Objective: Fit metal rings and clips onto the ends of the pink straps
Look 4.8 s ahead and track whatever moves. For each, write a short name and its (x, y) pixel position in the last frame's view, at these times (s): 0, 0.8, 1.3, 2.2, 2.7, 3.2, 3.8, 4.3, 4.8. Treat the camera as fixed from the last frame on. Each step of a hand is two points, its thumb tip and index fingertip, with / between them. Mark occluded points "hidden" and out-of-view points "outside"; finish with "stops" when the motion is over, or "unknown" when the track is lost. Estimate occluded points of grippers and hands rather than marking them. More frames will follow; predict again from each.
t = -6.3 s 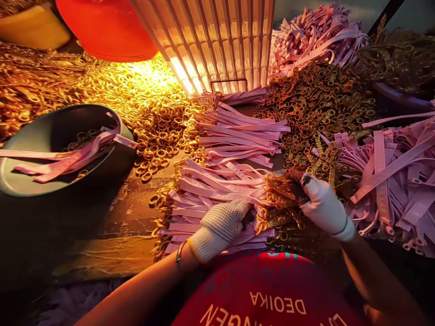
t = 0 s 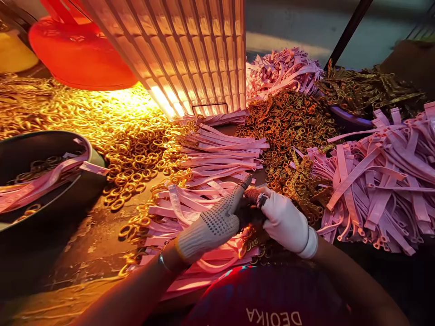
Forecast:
pink strap: hidden hidden hidden hidden (211, 178) (210, 179) (207, 198) hidden hidden
brass metal clip: (250, 200) (251, 196) (254, 183) (247, 179) (240, 196) (241, 195) (252, 206) hidden hidden
left hand: (255, 217)/(259, 181) (253, 203)/(247, 202) (256, 189)/(252, 189) (237, 178)/(237, 183) (234, 199)/(234, 208) (234, 199)/(235, 210) unknown
right hand: (264, 211)/(244, 199) (259, 215)/(260, 209) (254, 202)/(257, 197) (257, 193)/(247, 187) (245, 198)/(243, 199) (258, 208)/(248, 202) (245, 215)/(250, 211) (301, 181)/(289, 181) (299, 171)/(289, 161)

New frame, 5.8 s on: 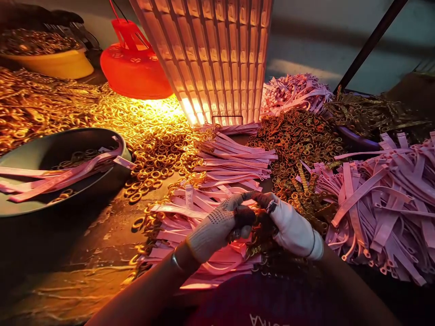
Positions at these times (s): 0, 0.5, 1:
brass metal clip: (258, 212) (264, 218) (265, 217)
left hand: (257, 211)/(261, 196) (268, 214)/(268, 205) (262, 217)/(259, 207)
right hand: (261, 223)/(248, 204) (263, 233)/(262, 225) (264, 229)/(264, 233)

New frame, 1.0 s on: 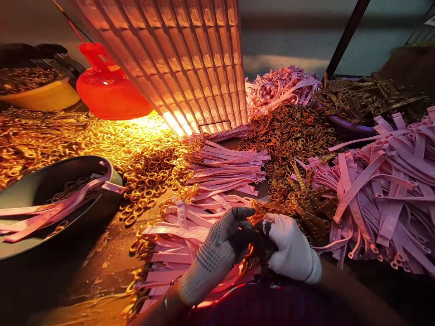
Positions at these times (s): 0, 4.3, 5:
left hand: (254, 227)/(251, 215) (214, 209)/(215, 195) (237, 212)/(229, 191)
right hand: (258, 240)/(259, 244) (296, 160)/(297, 162) (245, 220)/(239, 201)

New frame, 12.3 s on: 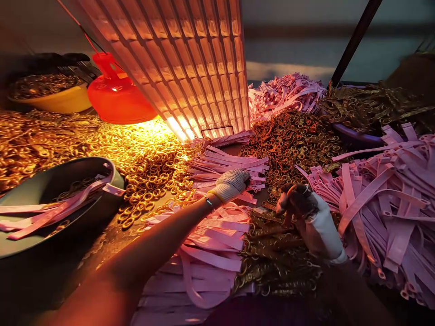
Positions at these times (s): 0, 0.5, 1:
pink strap: (219, 180) (201, 192) (209, 199)
brass metal clip: (268, 213) (232, 212) (230, 222)
left hand: (248, 180)/(249, 181) (224, 209)/(221, 215) (222, 217)/(216, 230)
right hand: (292, 195)/(285, 193) (247, 222)/(243, 221) (247, 226)/(245, 230)

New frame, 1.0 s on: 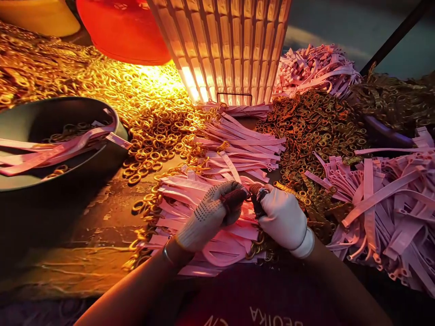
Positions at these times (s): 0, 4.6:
left hand: (246, 188)/(238, 200) (169, 117)/(170, 112)

